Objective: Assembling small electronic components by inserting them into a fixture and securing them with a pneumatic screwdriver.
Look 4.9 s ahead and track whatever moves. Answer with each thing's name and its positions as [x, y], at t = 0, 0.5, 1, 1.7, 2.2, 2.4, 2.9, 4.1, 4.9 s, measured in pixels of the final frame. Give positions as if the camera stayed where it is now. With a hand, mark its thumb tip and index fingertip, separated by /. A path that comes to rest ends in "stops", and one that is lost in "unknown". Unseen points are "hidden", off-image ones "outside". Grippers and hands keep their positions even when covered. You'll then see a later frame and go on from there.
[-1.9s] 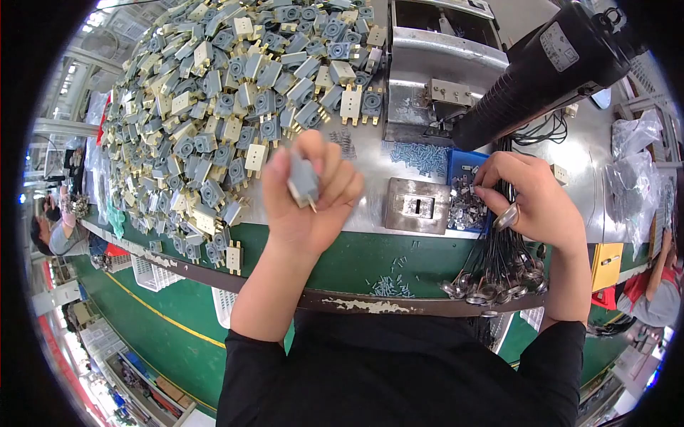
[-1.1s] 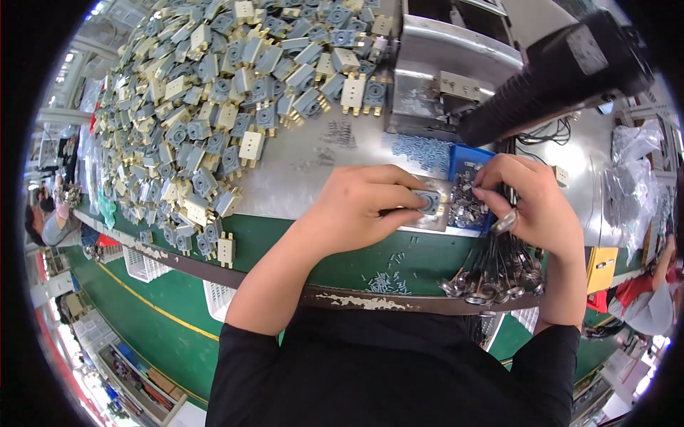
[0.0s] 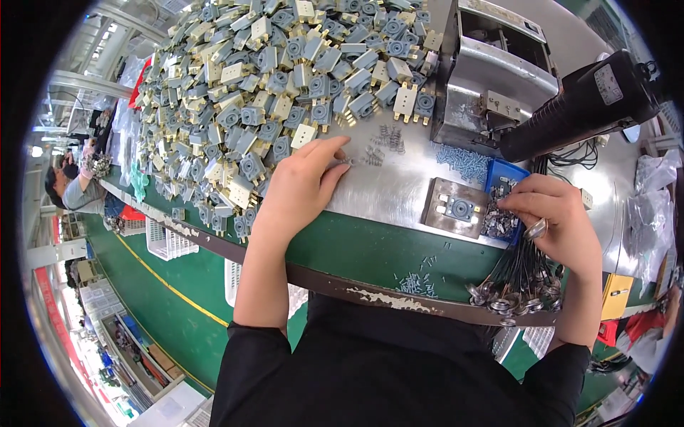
round metal capsule with black lead: [535, 228] [524, 222] [495, 208] [512, 220] [503, 214] [506, 210] [506, 209] [503, 211] [516, 202]
small coil spring: [346, 159] [369, 156] [472, 182] [460, 202] [477, 215] [461, 197] [459, 204] hidden hidden
small metal clip: [498, 203] [497, 195] [487, 186] [476, 206] [476, 206] [476, 206] [475, 207] hidden hidden
left hand: [341, 167]/[345, 146] [361, 161]/[370, 140] [454, 172]/[469, 170] [452, 207]/[460, 192] [459, 224]/[465, 213] [462, 211]/[461, 194] [458, 210]/[461, 199] [446, 201]/[446, 191] [456, 215]/[464, 202]
right hand: [520, 212]/[508, 203] [519, 211]/[505, 193] [490, 202]/[482, 177] [487, 208]/[488, 202] [487, 201]/[479, 194] [492, 204]/[475, 181] [483, 219]/[481, 202] [483, 217]/[478, 208] [526, 205]/[517, 202]

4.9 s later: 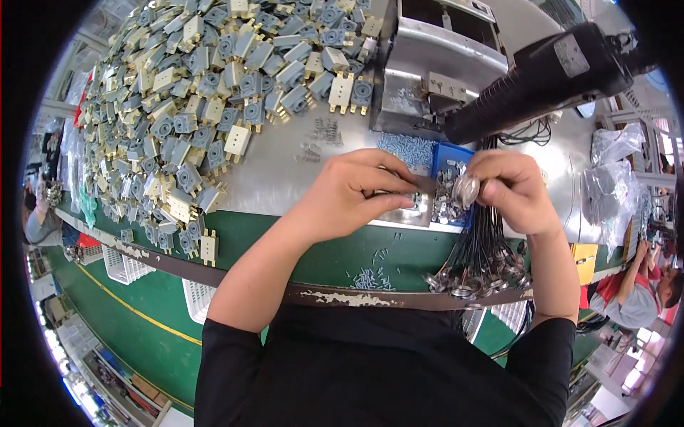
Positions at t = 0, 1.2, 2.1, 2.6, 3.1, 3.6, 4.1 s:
round metal capsule with black lead: [466, 189] [408, 197] stops
right hand: [478, 191]/[467, 188] [439, 204]/[436, 196] [452, 197]/[439, 190] [458, 184]/[444, 172] [448, 190]/[434, 186] [438, 194]/[433, 184] [428, 195]/[434, 184]

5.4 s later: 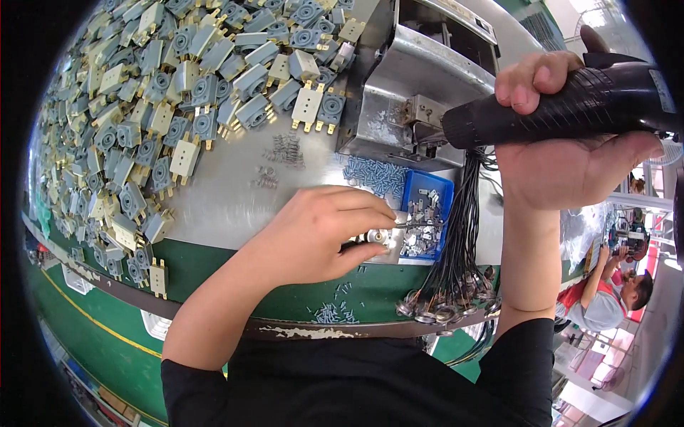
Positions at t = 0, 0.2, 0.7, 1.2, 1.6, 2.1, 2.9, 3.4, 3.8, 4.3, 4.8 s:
black powered screwdriver: [566, 109] [563, 103] [568, 108] [552, 199] [519, 229] [500, 267] [555, 93] [559, 86] [566, 90] [508, 216] [486, 231]
right hand: [666, 206]/[581, 78] [667, 201]/[554, 60] [665, 220]/[564, 26] [659, 328]/[556, 39] [619, 356]/[537, 85] [580, 363]/[527, 222] [651, 117]/[560, 41] [645, 119]/[536, 19] [628, 131]/[640, 87] [647, 342]/[521, 42] [626, 323]/[497, 61]

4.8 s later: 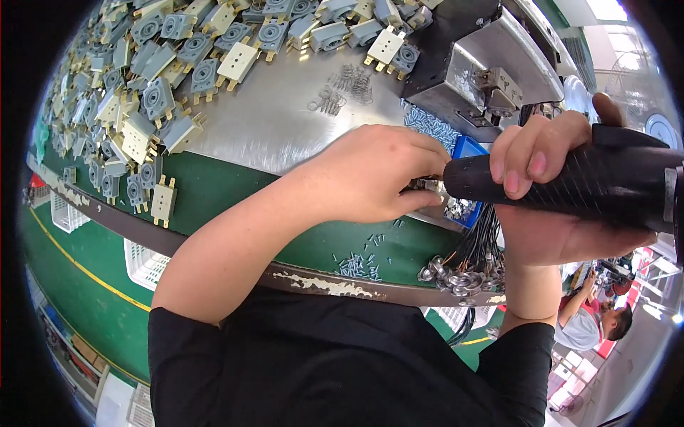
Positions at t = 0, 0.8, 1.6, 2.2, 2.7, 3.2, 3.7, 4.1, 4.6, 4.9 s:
black powered screwdriver: [569, 181] [559, 189] [585, 118] stops
grey and cream switch housing: hidden hidden hidden [427, 194] [528, 191] [574, 115] hidden hidden hidden hidden
round metal capsule with black lead: [430, 185] [422, 179] [430, 205] [438, 191] [531, 185] hidden hidden hidden hidden hidden
left hand: [431, 200]/[438, 177] [429, 200]/[431, 178] [424, 216]/[437, 202] [422, 201]/[425, 166] [432, 252]/[473, 185] [425, 278]/[448, 248] [432, 289]/[449, 267] [435, 282]/[450, 263] [467, 315]/[486, 280] [471, 297]/[487, 267]
right hand: [656, 274]/[601, 65] [622, 311]/[605, 120] [619, 160]/[571, 76] [443, 224]/[457, 193] [504, 217]/[543, 176] [578, 123]/[572, 123] [489, 186]/[495, 194] [503, 187]/[497, 206] [527, 233]/[529, 231] [534, 237]/[532, 194]

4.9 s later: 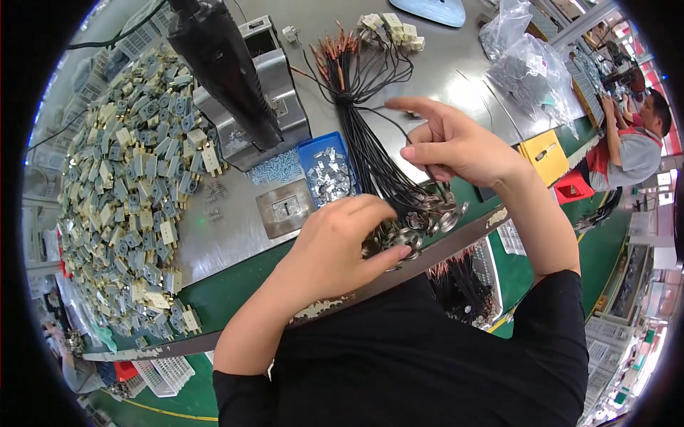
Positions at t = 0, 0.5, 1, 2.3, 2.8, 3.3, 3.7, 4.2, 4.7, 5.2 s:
round metal capsule with black lead: hidden hidden [258, 238] [230, 228] [255, 216] [272, 218] [284, 230] [267, 225] [252, 201] [255, 214]
left hand: [400, 253]/[393, 218] [372, 249]/[344, 176] [279, 251]/[266, 236] [227, 221]/[233, 228] [255, 223]/[272, 199] [285, 231]/[285, 201] [297, 246]/[291, 228] [258, 232]/[281, 217] [268, 204]/[263, 191] [255, 209]/[281, 212]
right hand: [403, 155]/[384, 122] [359, 138]/[319, 139] [264, 222]/[278, 200] [274, 221]/[270, 218] [280, 204]/[271, 199] [280, 223]/[282, 211] [279, 235]/[292, 211] [281, 199]/[261, 205] [277, 202]/[244, 188] [285, 204]/[245, 202]

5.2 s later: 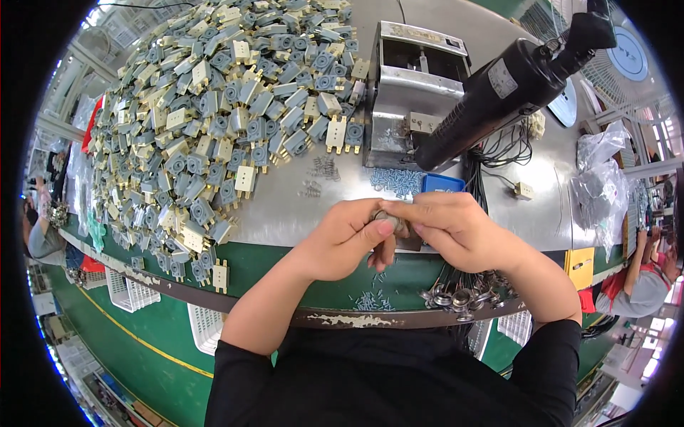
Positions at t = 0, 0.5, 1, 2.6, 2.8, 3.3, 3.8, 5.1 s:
round metal capsule with black lead: [386, 221] [390, 216] [414, 209] [477, 167] [482, 174] [481, 173] [477, 177] [396, 218]
grey and cream switch housing: hidden hidden hidden [380, 219] [393, 229] [407, 228] [401, 230] [401, 230]
left hand: [390, 218]/[401, 228] [395, 214]/[400, 221] [342, 207]/[323, 175] [385, 235]/[390, 212] [399, 252]/[400, 214] [398, 243]/[406, 215] [374, 192]/[376, 179] [393, 240]/[396, 213]
right hand: [419, 228]/[382, 206] [422, 224]/[398, 205] [436, 239]/[419, 207] [454, 201]/[455, 194] [455, 205]/[456, 195] [454, 208]/[453, 195] [456, 201]/[447, 189] [446, 227]/[434, 222]

